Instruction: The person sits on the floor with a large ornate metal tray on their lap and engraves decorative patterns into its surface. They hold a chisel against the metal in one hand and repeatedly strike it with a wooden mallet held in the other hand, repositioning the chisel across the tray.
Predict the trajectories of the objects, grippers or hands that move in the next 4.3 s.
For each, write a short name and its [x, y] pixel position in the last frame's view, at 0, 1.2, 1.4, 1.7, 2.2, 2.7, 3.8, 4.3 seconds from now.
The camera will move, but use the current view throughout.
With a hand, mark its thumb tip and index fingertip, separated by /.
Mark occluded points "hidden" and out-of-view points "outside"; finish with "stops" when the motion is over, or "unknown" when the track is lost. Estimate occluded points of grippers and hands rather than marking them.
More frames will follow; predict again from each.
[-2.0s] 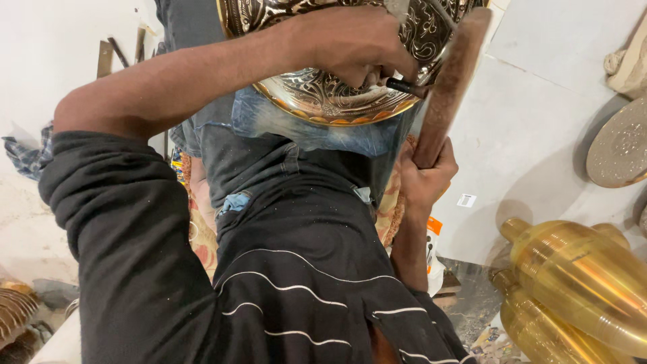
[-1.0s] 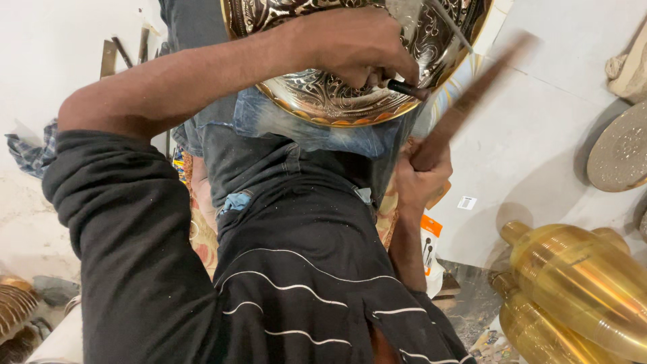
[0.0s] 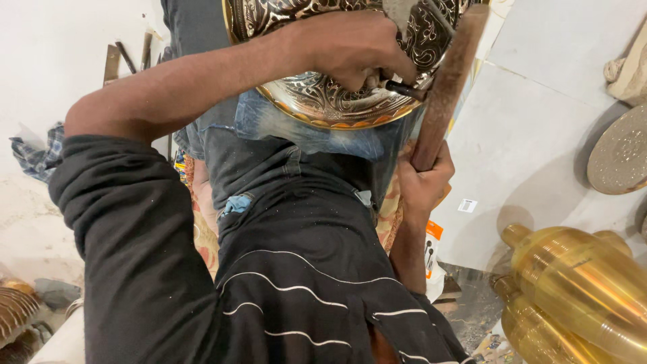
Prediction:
wooden mallet stick: [450, 87] [461, 89] [445, 87] [504, 113] [515, 140] [482, 131] [452, 120] [437, 116]
right hand: [403, 153]/[414, 146] [412, 146]/[423, 145] [413, 148]/[423, 142] [413, 145]/[426, 143] [415, 146]/[427, 150] [416, 153]/[427, 156] [423, 156]/[430, 164] [428, 161]/[436, 163]

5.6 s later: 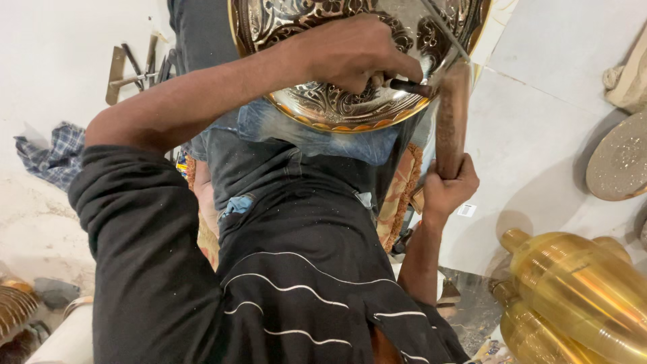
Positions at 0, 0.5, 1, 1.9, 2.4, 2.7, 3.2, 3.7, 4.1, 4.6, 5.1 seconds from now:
wooden mallet stick: [452, 121] [455, 123] [481, 130] [466, 116] [467, 106] [470, 108] [479, 95] [450, 91] [445, 77] [496, 73] [451, 71]
left hand: [370, 76]/[415, 77] [368, 73]/[418, 74] [368, 70]/[418, 72] [365, 73]/[422, 74] [368, 71]/[420, 72] [366, 70]/[426, 70] [366, 71]/[420, 69] [365, 70]/[420, 66] [365, 68]/[422, 66] [366, 69]/[422, 61] [364, 69]/[419, 59]
right hand: [435, 164]/[442, 165] [439, 162]/[448, 164] [437, 157]/[447, 164] [445, 145]/[454, 153] [444, 150]/[455, 153] [449, 149]/[459, 150] [444, 144]/[457, 149] [448, 141]/[457, 142] [445, 133]/[455, 135] [449, 126]/[463, 128] [451, 135]/[464, 129]

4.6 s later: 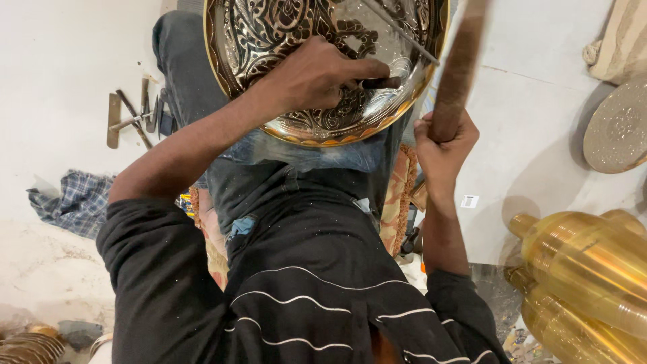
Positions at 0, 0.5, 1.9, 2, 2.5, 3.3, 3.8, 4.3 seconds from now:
wooden mallet stick: [458, 69] [416, 72] [436, 72] [414, 78] [436, 59] [408, 56] [400, 55] [387, 57]
small dark engraving chisel: [374, 83] [372, 83] [368, 76] [366, 78] [366, 76] [362, 76] stops
left hand: [337, 82]/[386, 68] [336, 82]/[383, 66] [336, 83]/[378, 62] [335, 81]/[379, 63] [331, 82]/[376, 61] [327, 83]/[372, 57] stops
right hand: [424, 123]/[438, 123] [427, 131]/[438, 124] [445, 128]/[456, 125] [440, 120]/[456, 125] [431, 113]/[442, 112] [427, 111]/[438, 106] [424, 105]/[434, 104] [421, 105]/[435, 103]

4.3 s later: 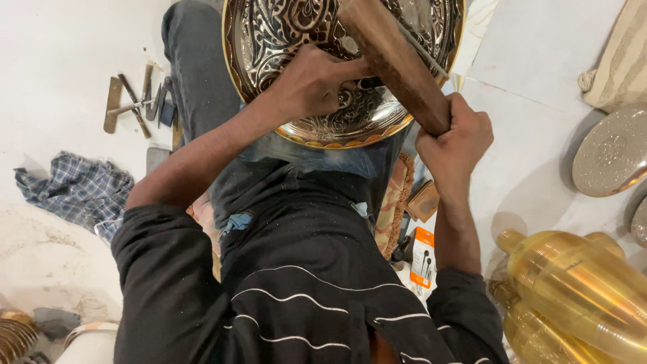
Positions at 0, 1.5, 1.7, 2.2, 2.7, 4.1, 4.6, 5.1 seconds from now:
wooden mallet stick: [398, 68] [401, 118] [427, 118] [405, 121] [404, 119] [410, 114] [413, 113] [430, 112]
small dark engraving chisel: [369, 83] [352, 110] [350, 110] [347, 109] stops
left hand: [335, 87]/[385, 62] [319, 117]/[357, 95] [318, 119]/[355, 99] [322, 119]/[353, 98] [323, 118]/[357, 93] stops
right hand: [427, 117]/[442, 116] [385, 156]/[400, 155] [400, 156]/[415, 156] [423, 159]/[429, 153] [426, 158]/[431, 152] [429, 151]/[438, 150] [435, 153]/[443, 150] [425, 137]/[439, 143]

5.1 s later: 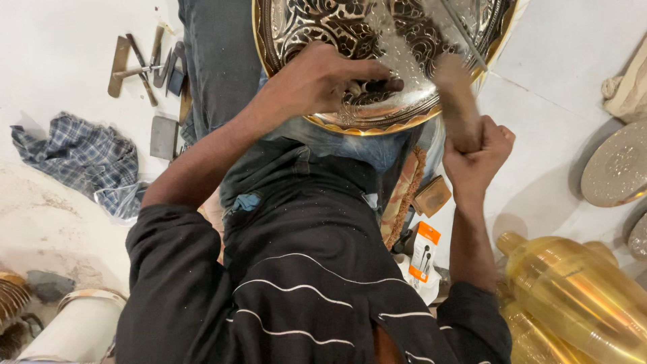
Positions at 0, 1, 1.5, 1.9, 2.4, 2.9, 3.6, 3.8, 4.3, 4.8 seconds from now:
wooden mallet stick: [459, 104] [458, 104] [518, 113] [502, 109] [462, 127] [468, 105] [437, 101] [482, 85] [473, 85] [438, 80]
small dark engraving chisel: [376, 86] [380, 86] [379, 87] [370, 46] [386, 81] stops
left hand: [350, 98]/[389, 73] [346, 91]/[389, 72] [344, 91]/[391, 71] [360, 68]/[380, 33] [358, 85]/[404, 72] [353, 90]/[399, 71] [351, 84]/[401, 65] [349, 87]/[396, 68] [351, 85]/[398, 63] [351, 80]/[401, 64]
right hand: [450, 130]/[465, 138] [453, 136]/[462, 140] [439, 124]/[450, 130] [427, 134]/[438, 139] [390, 156]/[408, 153] [415, 152]/[431, 142] [431, 146]/[446, 143] [445, 137]/[457, 130] [442, 138]/[454, 134] [436, 136]/[450, 134]

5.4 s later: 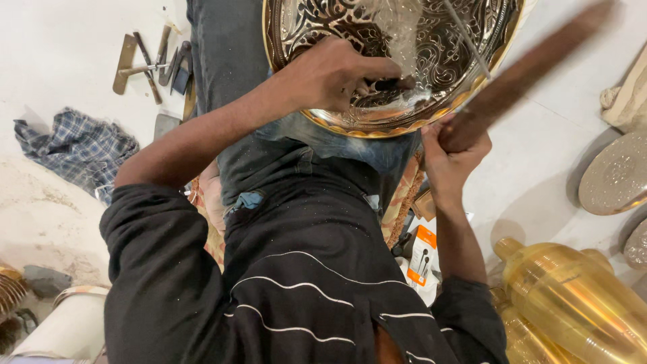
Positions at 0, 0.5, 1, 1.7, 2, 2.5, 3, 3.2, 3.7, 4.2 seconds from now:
wooden mallet stick: [521, 79] [459, 75] [540, 84] [418, 72] [420, 76] [423, 70] [433, 87] [440, 93] [463, 106] [496, 140]
left hand: [354, 98]/[400, 70] [353, 92]/[403, 69] [351, 97]/[398, 68] [351, 94]/[401, 66] [350, 90]/[401, 66] [353, 90]/[400, 68] [356, 87]/[405, 71] [352, 88]/[397, 71] [354, 80]/[403, 72] [354, 82]/[400, 77]
right hand: [435, 121]/[448, 122] [426, 124]/[439, 115] [438, 117]/[452, 115] [426, 133]/[434, 119] [427, 134]/[436, 124] [422, 131]/[434, 122] [420, 134]/[433, 132] [429, 145]/[440, 139] [415, 147]/[429, 142] [432, 148]/[443, 152]

